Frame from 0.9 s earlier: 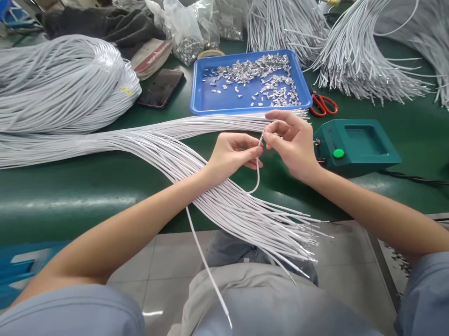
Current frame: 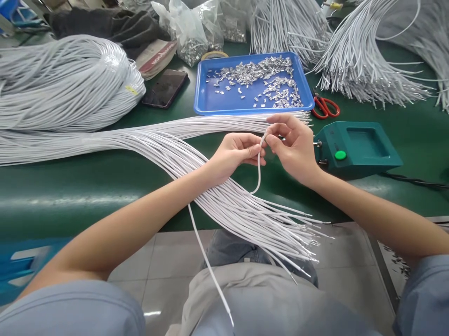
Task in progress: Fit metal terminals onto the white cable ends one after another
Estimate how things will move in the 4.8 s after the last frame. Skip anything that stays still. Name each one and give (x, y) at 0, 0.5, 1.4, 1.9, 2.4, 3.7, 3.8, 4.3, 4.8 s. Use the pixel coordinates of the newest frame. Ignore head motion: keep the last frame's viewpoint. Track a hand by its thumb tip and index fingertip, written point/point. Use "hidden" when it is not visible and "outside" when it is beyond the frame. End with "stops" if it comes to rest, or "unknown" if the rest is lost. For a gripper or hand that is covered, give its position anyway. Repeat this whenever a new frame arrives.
white cable: (259, 175) (256, 176) (259, 176) (258, 175) (259, 177) (259, 178) (259, 178) (261, 178) (243, 169)
left hand: (273, 146)/(266, 149) (268, 140)/(266, 147) (273, 146)/(259, 147) (274, 146)/(258, 147) (278, 152)/(261, 151) (274, 141)/(262, 151) (273, 140)/(262, 151) (276, 143)/(264, 148) (255, 146)/(257, 146)
right hand: (266, 138)/(264, 124) (268, 137)/(264, 125) (270, 144)/(260, 125) (273, 135)/(266, 117) (262, 134)/(264, 116) (271, 126)/(264, 123) (271, 127)/(263, 122) (262, 135)/(264, 124) (264, 149)/(264, 136)

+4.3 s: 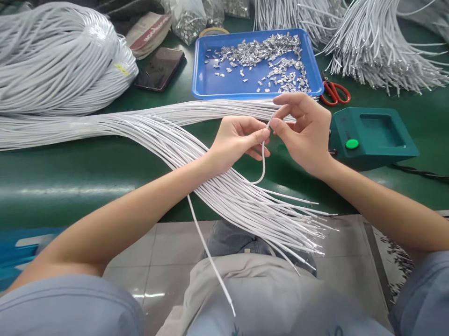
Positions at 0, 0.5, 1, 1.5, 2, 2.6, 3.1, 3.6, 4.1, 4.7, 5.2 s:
white cable: (264, 168) (245, 158) (252, 169) (251, 168) (253, 162) (268, 159) (267, 162) (268, 162) (289, 186) hidden hidden
white cable: hidden hidden hidden hidden hidden hidden hidden hidden hidden (223, 106) (262, 125)
left hand: (283, 129)/(268, 136) (258, 133)/(261, 134) (281, 125)/(270, 131) (274, 128)/(270, 136) (257, 116)/(267, 99) (290, 136)/(288, 123) (288, 138)/(285, 127) (283, 140)/(283, 129) (302, 187)/(303, 187) (220, 106)/(220, 115) (242, 120)/(240, 127)
right hand: (267, 119)/(269, 107) (269, 135)/(269, 121) (271, 124)/(264, 106) (269, 121)/(271, 129) (283, 106)/(272, 101) (301, 140)/(302, 129) (302, 137)/(309, 139) (320, 108)/(307, 107) (293, 119)/(273, 118) (256, 183)/(242, 186) (255, 170)/(247, 174)

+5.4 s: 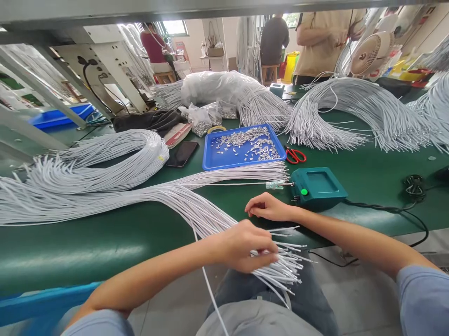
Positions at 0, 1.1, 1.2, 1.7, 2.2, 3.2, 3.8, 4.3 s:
white cable: (260, 252) (251, 212) (251, 213) (251, 213) (253, 213) stops
left hand: (275, 255)/(273, 257) (261, 197)/(257, 197) (260, 196)/(257, 197) (262, 197)/(258, 197) (265, 200)/(258, 197) (265, 197)/(260, 197) (264, 197)/(261, 201) (264, 198)/(261, 201)
right hand: (250, 211)/(247, 216) (256, 193)/(254, 186) (256, 193)/(255, 186) (259, 190)/(261, 189) (257, 191)/(259, 176) (260, 191)/(257, 181) (258, 191)/(256, 178) (264, 195)/(256, 183)

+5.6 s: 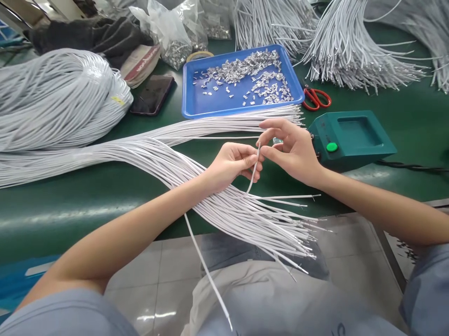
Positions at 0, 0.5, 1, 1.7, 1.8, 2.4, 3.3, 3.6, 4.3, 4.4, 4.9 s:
white cable: (252, 179) (252, 178) (252, 180) (249, 175) (249, 176) (249, 178) (258, 167) (257, 168) (256, 169) (255, 169) (252, 165)
left hand: (268, 156)/(262, 163) (272, 157)/(263, 159) (271, 160)/(261, 162) (262, 150)/(258, 156) (264, 151)/(258, 157) (265, 154)/(259, 163) (277, 143)/(275, 131) (274, 146)/(274, 136) (273, 146)/(273, 137) (273, 146)/(273, 136) (270, 138)/(272, 128)
right hand: (260, 149)/(254, 127) (262, 146)/(256, 132) (261, 148)/(257, 136) (262, 145)/(258, 133) (262, 147)/(252, 133) (260, 145)/(261, 155) (289, 140)/(289, 138) (292, 144)/(294, 141) (289, 144)/(297, 144) (288, 139)/(294, 140) (316, 110)/(296, 107)

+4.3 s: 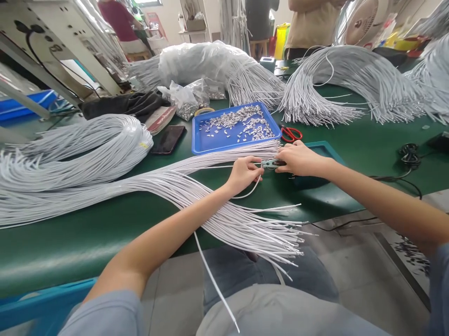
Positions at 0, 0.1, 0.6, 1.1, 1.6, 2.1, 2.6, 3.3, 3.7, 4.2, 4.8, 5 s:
white cable: hidden hidden hidden hidden (237, 151) (262, 190) (250, 188) stops
left hand: (264, 170)/(263, 163) (264, 170)/(263, 163) (260, 165)/(261, 157) (267, 175)/(260, 181) (243, 157)/(249, 160) (292, 185)/(292, 189) (257, 166)/(257, 163) (260, 171)/(259, 169) (262, 172)/(260, 170) (265, 175)/(261, 173) (261, 167)/(259, 169) (262, 169)/(260, 175)
right hand: (276, 168)/(282, 167) (274, 164)/(280, 164) (289, 144)/(276, 142) (248, 197)/(244, 203) (253, 199)/(241, 209) (265, 164)/(256, 161) (257, 165)/(256, 154) (257, 167)/(255, 162) (260, 160)/(260, 164) (259, 165)/(258, 157) (263, 162)/(259, 152) (263, 163)/(257, 151)

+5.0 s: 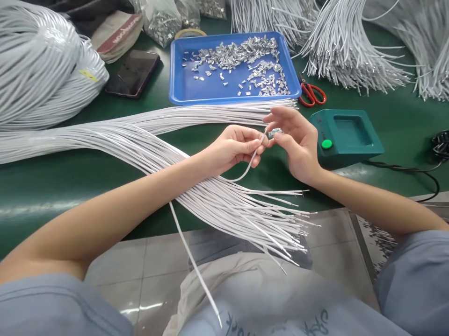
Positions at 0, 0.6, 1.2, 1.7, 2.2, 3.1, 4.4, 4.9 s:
white cable: (249, 166) (250, 167) (251, 168) (251, 166) (251, 165) (245, 166) (262, 131) (248, 166)
left hand: (275, 141)/(265, 148) (274, 142)/(264, 146) (275, 149)/(266, 148) (274, 140)/(263, 144) (272, 138)/(262, 142) (268, 141)/(263, 147) (262, 135)/(262, 144) (265, 149)/(268, 136)
right hand: (274, 130)/(268, 109) (265, 133)/(267, 116) (266, 134)/(270, 118) (269, 127)/(272, 119) (270, 131)/(270, 116) (263, 140)/(272, 125) (266, 135)/(270, 143) (290, 131)/(287, 132)

